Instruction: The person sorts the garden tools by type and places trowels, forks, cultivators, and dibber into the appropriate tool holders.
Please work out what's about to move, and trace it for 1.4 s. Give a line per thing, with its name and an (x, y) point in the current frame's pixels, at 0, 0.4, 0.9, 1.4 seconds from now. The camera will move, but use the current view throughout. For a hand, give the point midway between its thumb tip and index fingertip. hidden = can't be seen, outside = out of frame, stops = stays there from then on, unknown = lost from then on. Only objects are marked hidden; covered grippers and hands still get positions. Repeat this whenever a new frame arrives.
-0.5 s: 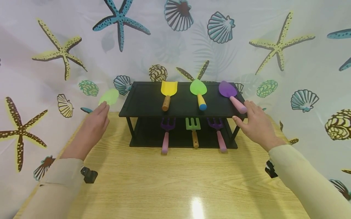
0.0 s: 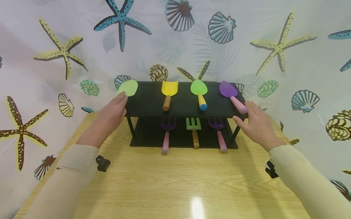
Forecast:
light green oval-bladed trowel: (127, 89) (142, 89) stops
left hand: (128, 104) (140, 104) (144, 104) (149, 100)

